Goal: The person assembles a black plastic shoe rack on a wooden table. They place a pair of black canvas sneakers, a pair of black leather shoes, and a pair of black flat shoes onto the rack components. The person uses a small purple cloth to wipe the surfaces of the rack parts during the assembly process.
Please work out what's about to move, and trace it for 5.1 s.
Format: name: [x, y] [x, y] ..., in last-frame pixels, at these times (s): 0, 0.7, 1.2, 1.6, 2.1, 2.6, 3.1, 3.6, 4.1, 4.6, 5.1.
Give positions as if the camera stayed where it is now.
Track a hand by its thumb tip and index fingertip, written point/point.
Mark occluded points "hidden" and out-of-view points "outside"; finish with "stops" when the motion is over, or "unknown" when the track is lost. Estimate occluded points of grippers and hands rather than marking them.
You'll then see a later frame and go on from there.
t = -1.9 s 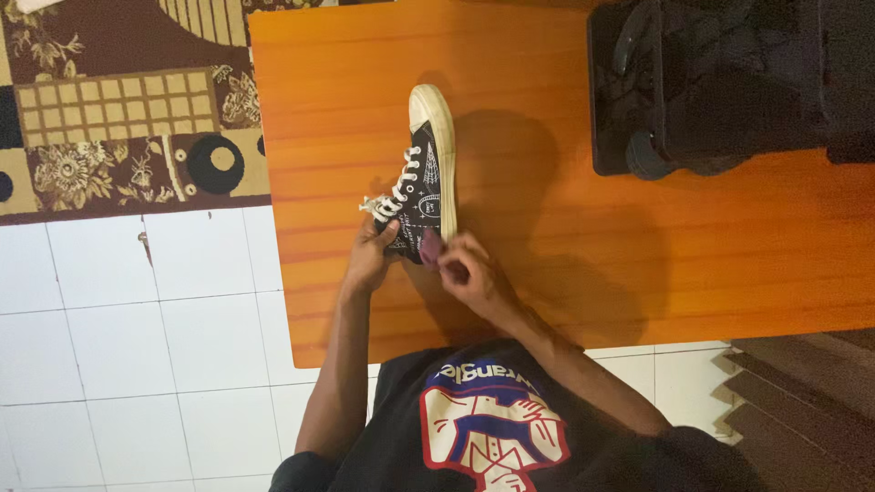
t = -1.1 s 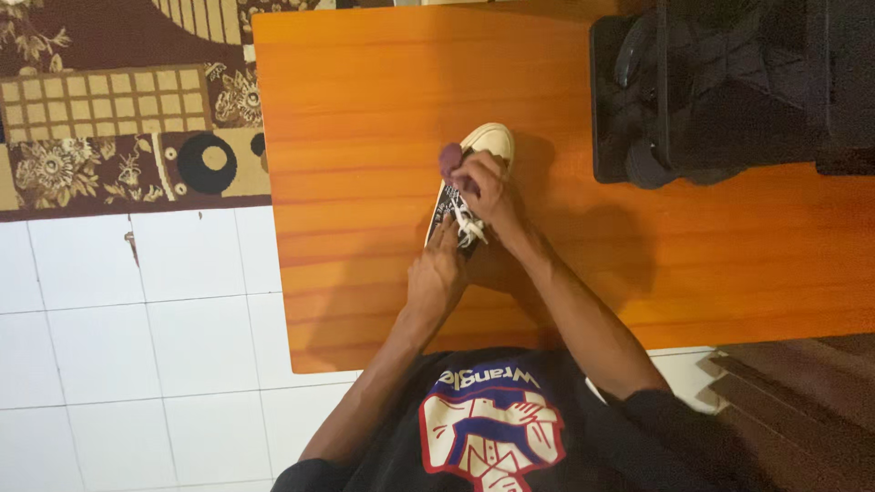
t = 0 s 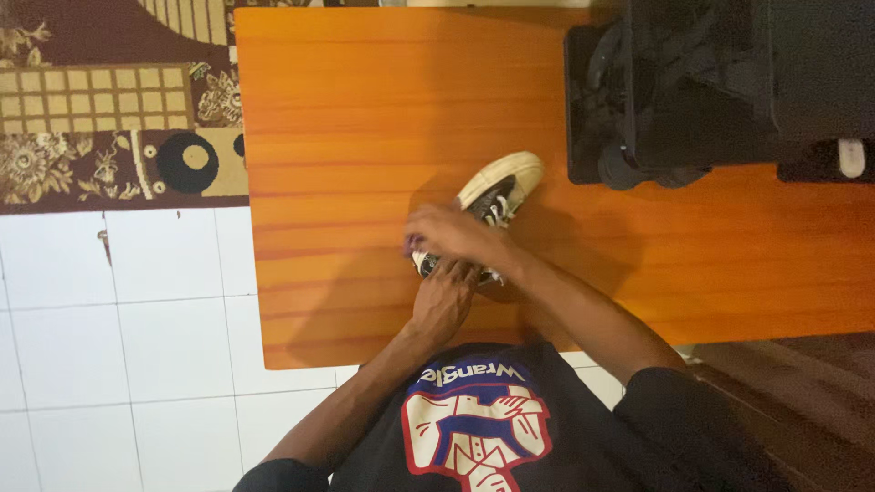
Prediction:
black printed high-top sneaker: [485, 205] [467, 220] [458, 212] [469, 228] [465, 229] [468, 237] [467, 231] [460, 219] [458, 227] [455, 218] [471, 218]
small purple cloth: [410, 245] [505, 214] [475, 228] [458, 172] [460, 174] [440, 152] [418, 151] [494, 169] [443, 162] [485, 141] [506, 198]
left hand: [469, 288]/[482, 258] [438, 193]/[444, 179] [424, 212]/[411, 157] [428, 212]/[421, 158] [426, 188]/[424, 165] [435, 186]/[430, 162] [425, 194]/[417, 159] [417, 195]/[404, 155] [413, 197]/[401, 158] [410, 199]/[403, 159] [437, 183]/[435, 153]
right hand: [411, 250]/[408, 251] [498, 218]/[509, 207] [477, 269]/[479, 246] [455, 179]/[456, 164] [458, 180]/[459, 167] [449, 173]/[452, 165] [443, 165]/[435, 154] [497, 192]/[496, 177] [460, 187]/[451, 170] [494, 156]/[492, 137] [511, 206]/[512, 196]

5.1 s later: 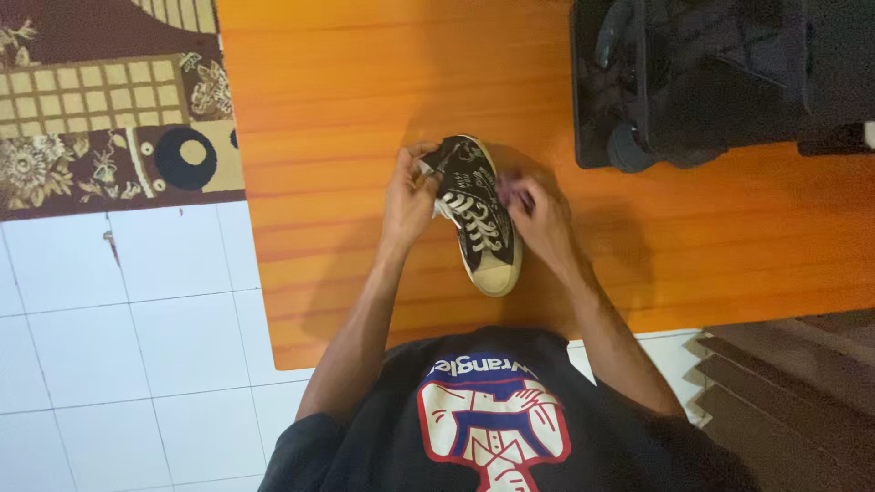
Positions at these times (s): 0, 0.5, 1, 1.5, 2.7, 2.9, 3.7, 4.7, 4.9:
black printed high-top sneaker: [474, 210] [452, 212] [460, 211] [469, 192] outside outside outside outside outside
small purple cloth: [510, 190] [528, 220] [516, 180] hidden outside [854, 128] hidden [857, 209] [859, 217]
left hand: [439, 176]/[436, 145] [400, 202]/[381, 187] [462, 271]/[453, 285] [488, 276]/[466, 238] [845, 92]/outside outside outside [820, 204]/[813, 181] [830, 183]/[833, 138]
right hand: [515, 197]/[516, 187] [520, 238]/[522, 202] [503, 181]/[512, 179] [473, 281]/[485, 245] [854, 118]/outside [861, 64]/outside outside outside outside

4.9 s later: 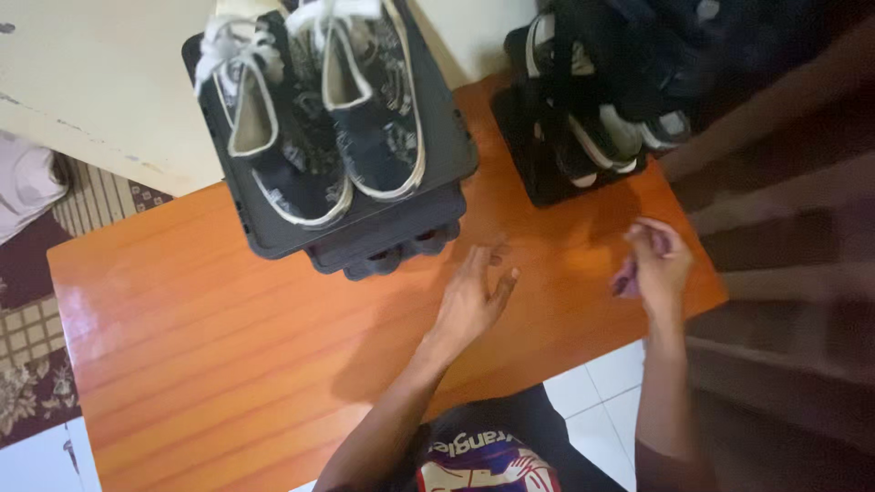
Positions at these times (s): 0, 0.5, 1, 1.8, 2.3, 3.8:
small purple cloth: [634, 271] [657, 142] [632, 180] [597, 231] hidden hidden
black plastic shoe rack: [602, 102] [602, 102] [505, 60] [533, 150] [524, 267] [322, 472]
black leather shoe: [677, 27] [677, 27] outside [487, 97] [470, 244] outside
black leather shoe: [541, 43] [541, 43] outside [604, 34] [572, 234] [291, 484]
black low-top canvas sneaker: [588, 116] [588, 116] [483, 118] hidden hidden hidden
black low-top canvas sneaker: [662, 126] [662, 126] [544, 78] hidden hidden hidden
left hand: [514, 273]/[498, 237] [505, 157]/[458, 122] [447, 73]/[406, 41] [450, 204]/[404, 165] [445, 341]/[427, 309] outside
right hand: [637, 223]/[638, 217] [631, 142]/[650, 124] [567, 68]/[573, 76] [592, 175]/[592, 179] [592, 299]/[589, 301] [447, 433]/[436, 421]

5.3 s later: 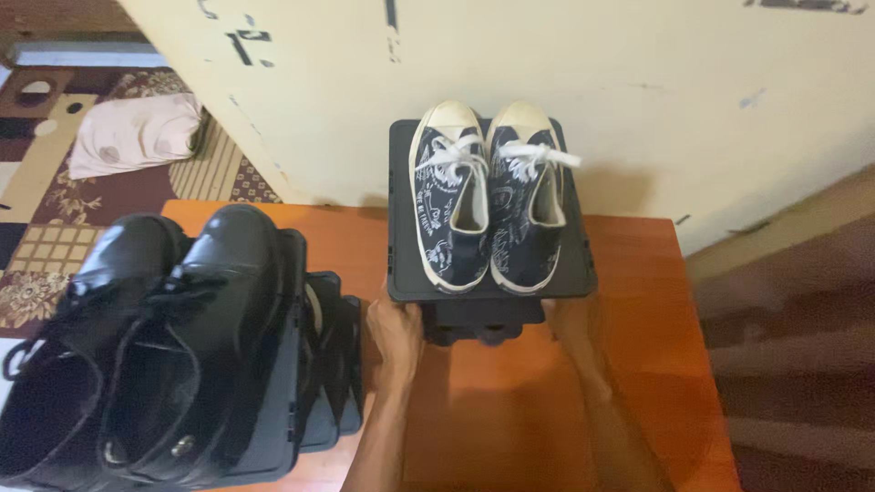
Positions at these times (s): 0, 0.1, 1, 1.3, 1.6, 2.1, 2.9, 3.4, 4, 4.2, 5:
black printed high-top sneaker: [451, 198] [461, 193] [517, 175] [517, 175] [528, 177] [585, 196] [629, 161] [637, 167] [653, 184] stops
black printed high-top sneaker: [528, 198] [537, 194] [592, 183] [591, 184] [598, 190] [669, 210] [719, 180] [725, 180] hidden hidden hidden
small purple cloth: hidden hidden [648, 291] [648, 299] hidden hidden hidden hidden [416, 363] [307, 357] hidden
black plastic shoe rack: [489, 267] [501, 264] [550, 248] [549, 252] [558, 253] [598, 275] [627, 251] [627, 253] [590, 235] stops
black plastic shoe rack: [253, 376] [253, 376] [253, 376] [253, 376] [253, 376] [253, 376] [253, 376] [253, 376] [253, 376] [230, 352] [313, 316]
black leather shoe: [82, 342] [82, 342] [82, 342] [82, 342] [82, 342] [82, 342] [82, 342] [82, 342] [82, 342] [63, 317] [212, 291]
black leather shoe: [198, 342] [198, 342] [198, 342] [198, 342] [198, 342] [198, 342] [198, 342] [198, 342] [198, 342] [198, 306] [335, 283]
left hand: [404, 291]/[400, 276] [415, 288]/[406, 266] [497, 281]/[466, 216] [492, 284]/[461, 211] [495, 297]/[446, 201] [529, 259]/[514, 207] [560, 224]/[550, 181] [545, 238]/[524, 193] [102, 412]/[85, 383] [84, 402]/[77, 385] [226, 362]/[234, 340]
right hand: [536, 270]/[560, 262] [540, 272]/[567, 260] [605, 286]/[636, 238] [605, 290]/[634, 243] [622, 282]/[701, 229] [639, 279]/[676, 270] [685, 247]/[700, 249] [693, 252]/[693, 259] [383, 375]/[395, 336] [280, 374]/[295, 294] [410, 371]/[441, 316]

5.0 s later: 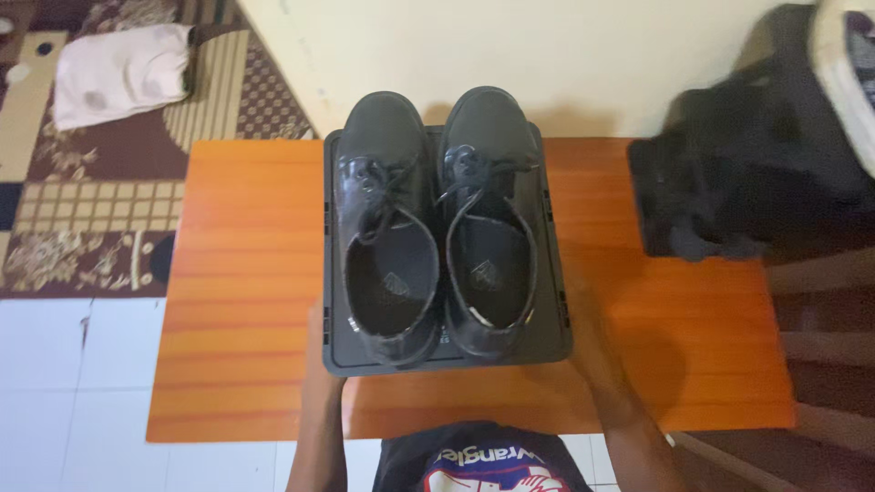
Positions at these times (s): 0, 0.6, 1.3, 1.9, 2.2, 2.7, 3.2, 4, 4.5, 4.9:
small purple cloth: hidden hidden [714, 281] [735, 212] [741, 224] [455, 257] hidden hidden hidden [460, 284]
black plastic shoe rack: [444, 260] [565, 211] [603, 181] [620, 180] stops
black leather shoe: [387, 225] [542, 155] [594, 106] [660, 89] [652, 95] [313, 142] [291, 193] [303, 186] [301, 190] [293, 164]
black leather shoe: [488, 221] [624, 163] [666, 112] [718, 97] [727, 100] [400, 139] [339, 195] [350, 184] [348, 185] [339, 165]
black low-top canvas sneaker: hidden [535, 289] [569, 242] [595, 176] stops
black low-top canvas sneaker: hidden [567, 299] [606, 248] [645, 227] stops
left hand: [362, 307]/[361, 286] [487, 253]/[454, 184] [545, 227]/[501, 150] [659, 203]/[618, 158] [654, 210]/[604, 200] [375, 272]/[341, 267] [313, 253]/[295, 249] [317, 250]/[299, 246] [321, 247]/[299, 233] [394, 246]/[375, 221]
right hand: [537, 312]/[562, 259] [635, 269]/[676, 199] [668, 244]/[702, 169] [679, 214]/[727, 155] [680, 212]/[722, 196] [420, 261]/[440, 242] [346, 253]/[364, 244] [351, 253]/[363, 241] [360, 252]/[362, 226] [443, 284]/[449, 273]

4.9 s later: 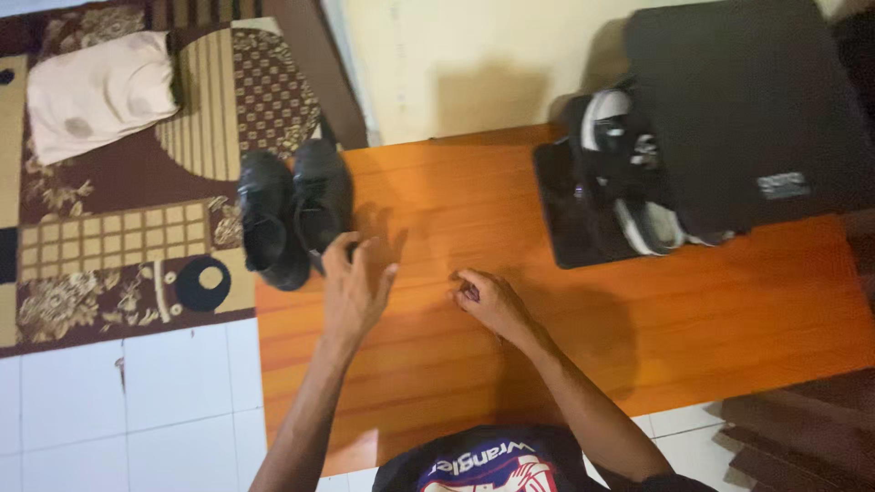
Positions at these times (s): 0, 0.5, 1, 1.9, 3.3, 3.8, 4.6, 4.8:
small purple cloth: [469, 291] [691, 271] [653, 251] [673, 438] hidden [385, 364] [660, 230] [633, 226]
black low-top canvas sneaker: [626, 178] [626, 178] [647, 236] [663, 297] [287, 316] [275, 304] [298, 332] [298, 332]
black low-top canvas sneaker: [708, 235] [708, 235] [680, 232] [698, 308] [341, 307] [324, 320] stops
left hand: [394, 266]/[369, 242] [607, 267]/[599, 236] [602, 255]/[597, 236] [603, 430]/[587, 411] [320, 402]/[314, 398] [316, 380]/[310, 369] [590, 203]/[577, 129] [582, 199]/[581, 143]
right hand: [451, 294]/[455, 279] [665, 255]/[680, 233] [645, 258]/[648, 233] [626, 427]/[655, 409] [369, 390]/[368, 380] [375, 371]/[377, 361] [626, 228]/[662, 187] [623, 226]/[621, 163]

